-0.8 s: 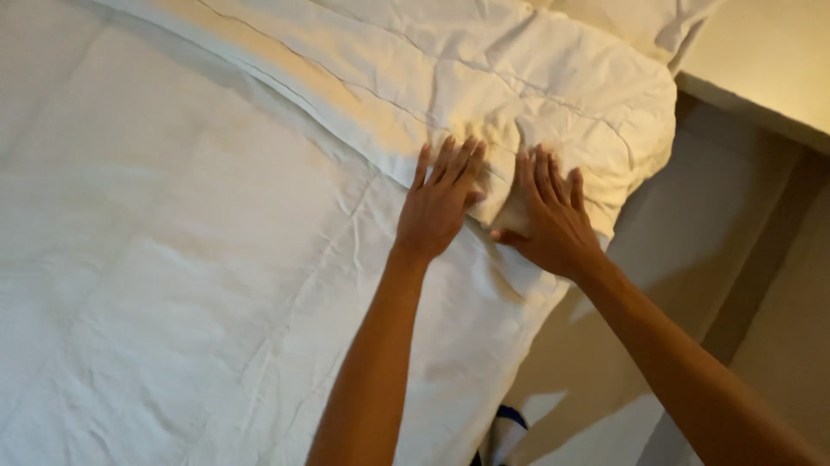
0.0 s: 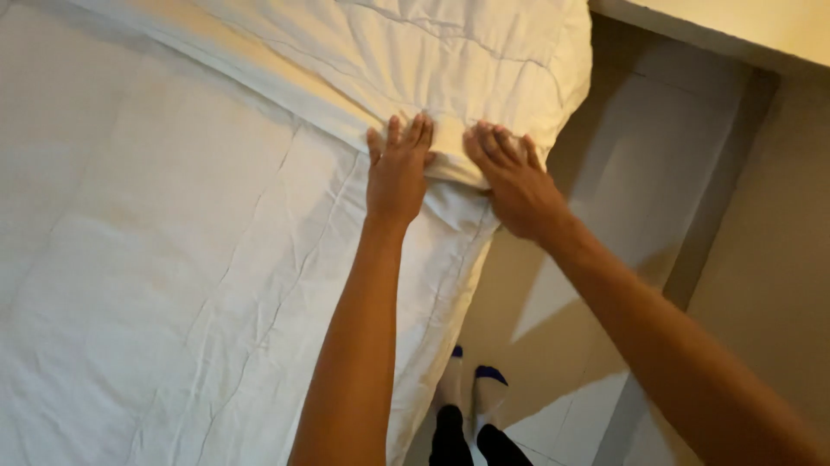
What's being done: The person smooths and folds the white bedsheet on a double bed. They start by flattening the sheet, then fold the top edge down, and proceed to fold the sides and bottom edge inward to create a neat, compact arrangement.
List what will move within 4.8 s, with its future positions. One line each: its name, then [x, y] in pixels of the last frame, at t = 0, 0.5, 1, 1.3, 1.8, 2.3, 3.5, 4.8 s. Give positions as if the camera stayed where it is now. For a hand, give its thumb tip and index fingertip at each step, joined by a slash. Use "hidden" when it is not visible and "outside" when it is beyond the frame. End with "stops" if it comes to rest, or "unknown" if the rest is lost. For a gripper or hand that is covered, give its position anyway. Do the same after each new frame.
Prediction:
white quilted bedsheet: [285, 181] [256, 198] [210, 224] [225, 192] [180, 141] [200, 135] [204, 157] [259, 177]
left hand: [429, 154]/[428, 119] [422, 154]/[405, 114] [309, 163]/[286, 116] [281, 139]/[250, 95] [184, 32]/outside [148, 12]/outside [204, 78]/[183, 41] [398, 114]/[365, 80]
right hand: [487, 191]/[470, 141] [434, 194]/[439, 135] [337, 198]/[331, 137] [302, 158]/[281, 99] [191, 56]/outside [166, 27]/outside [224, 96]/[193, 61] [399, 85]/[396, 33]

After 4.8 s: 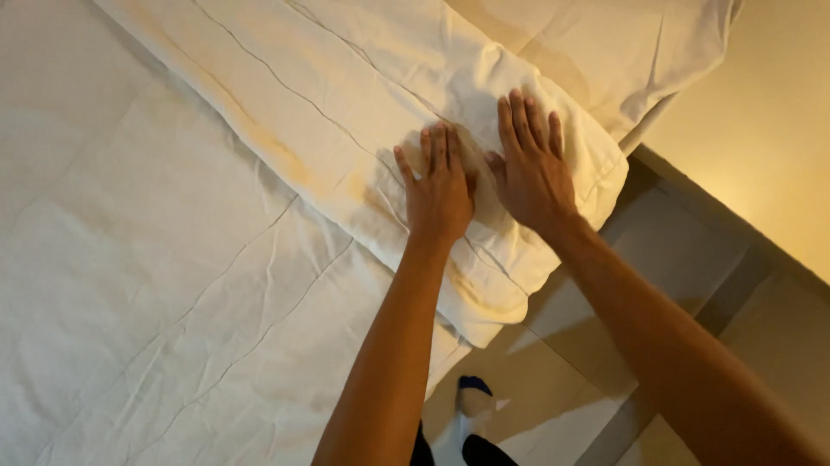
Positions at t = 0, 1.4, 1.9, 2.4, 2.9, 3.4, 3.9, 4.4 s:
white quilted bedsheet: [298, 214] [253, 270] [239, 313] [243, 311] [244, 303] [162, 298] [212, 249] [271, 228]
left hand: [474, 179]/[449, 132] [357, 192]/[311, 162] [349, 209]/[314, 167] [337, 227]/[298, 187] [341, 237]/[286, 209] [330, 250]/[280, 230] [378, 235]/[339, 202] [459, 234]/[427, 190]
right hand: [489, 155]/[507, 99] [393, 195]/[399, 141] [363, 205]/[361, 150] [398, 219]/[405, 163] [406, 213]/[400, 157] [407, 209]/[396, 157] [443, 225]/[451, 169] [470, 223]/[484, 176]

